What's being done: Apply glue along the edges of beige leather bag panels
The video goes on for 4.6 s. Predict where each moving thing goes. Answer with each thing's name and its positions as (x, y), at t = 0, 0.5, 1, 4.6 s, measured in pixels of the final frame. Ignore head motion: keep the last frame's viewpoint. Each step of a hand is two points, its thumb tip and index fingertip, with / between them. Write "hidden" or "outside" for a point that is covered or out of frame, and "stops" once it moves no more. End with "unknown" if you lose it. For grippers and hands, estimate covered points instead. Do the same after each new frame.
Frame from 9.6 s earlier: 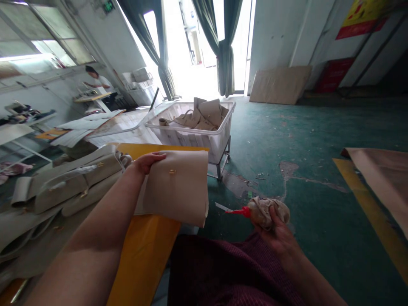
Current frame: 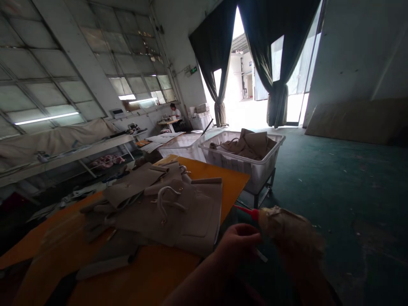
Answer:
cloth-wrapped glue bottle with red nozzle: (280, 226) (292, 226) (315, 238) (256, 182)
beige leather bag panel with pocket and handles: (182, 214) (187, 212) (183, 212) (208, 207)
left hand: (253, 229)/(255, 227) (183, 207)/(188, 206) (171, 202)/(181, 197) (203, 195)/(204, 197)
right hand: (286, 229)/(282, 210) (309, 228)/(294, 214) (334, 238)/(316, 221) (253, 181)/(255, 176)

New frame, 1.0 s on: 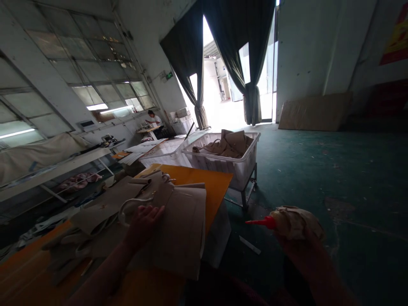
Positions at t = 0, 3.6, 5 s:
cloth-wrapped glue bottle with red nozzle: (290, 224) (238, 180) (248, 203)
beige leather bag panel with pocket and handles: (167, 225) (194, 214) (195, 224)
left hand: (153, 216)/(165, 209) (189, 202)/(190, 204) (188, 204)/(189, 205)
right hand: (304, 222)/(290, 209) (235, 180)/(237, 175) (245, 203)/(247, 197)

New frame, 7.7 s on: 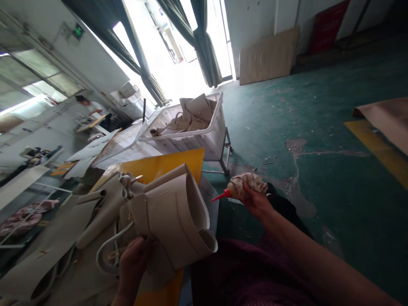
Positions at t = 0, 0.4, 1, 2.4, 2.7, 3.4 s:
cloth-wrapped glue bottle with red nozzle: (244, 185) (232, 185) (240, 199) (244, 205) stops
beige leather bag panel with pocket and handles: (169, 221) (165, 226) (165, 226) hidden hidden (146, 235)
right hand: (240, 182)/(243, 180) (228, 182)/(233, 178) (236, 196)/(240, 192) (239, 200)/(241, 197) (241, 200)/(243, 196) (238, 205)/(241, 198)

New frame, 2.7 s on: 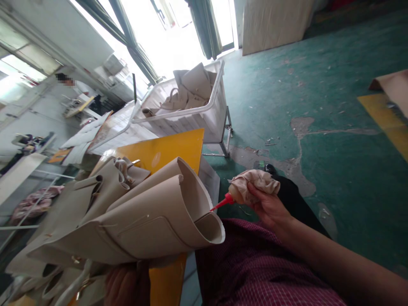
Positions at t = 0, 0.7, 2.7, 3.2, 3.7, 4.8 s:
cloth-wrapped glue bottle with red nozzle: (250, 187) (248, 188) (245, 188) (251, 196) (258, 205) (259, 206)
beige leather bag panel with pocket and handles: hidden (146, 219) (154, 222) (148, 232) (142, 247) (135, 262)
right hand: (247, 183)/(248, 178) (243, 187)/(246, 180) (241, 194)/(246, 178) unknown

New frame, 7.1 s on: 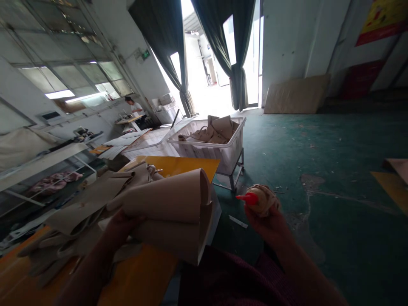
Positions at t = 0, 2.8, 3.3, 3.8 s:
cloth-wrapped glue bottle with red nozzle: (260, 201) (243, 221) (246, 233) (244, 221)
beige leather bag panel with pocket and handles: (164, 214) (175, 215) stops
left hand: (148, 215)/(141, 208) (160, 232)/(157, 223) (162, 233)/(157, 227) (162, 232)/(157, 228)
right hand: (266, 197)/(260, 190) (239, 216)/(244, 214) (243, 228)/(247, 224) (240, 216)/(247, 215)

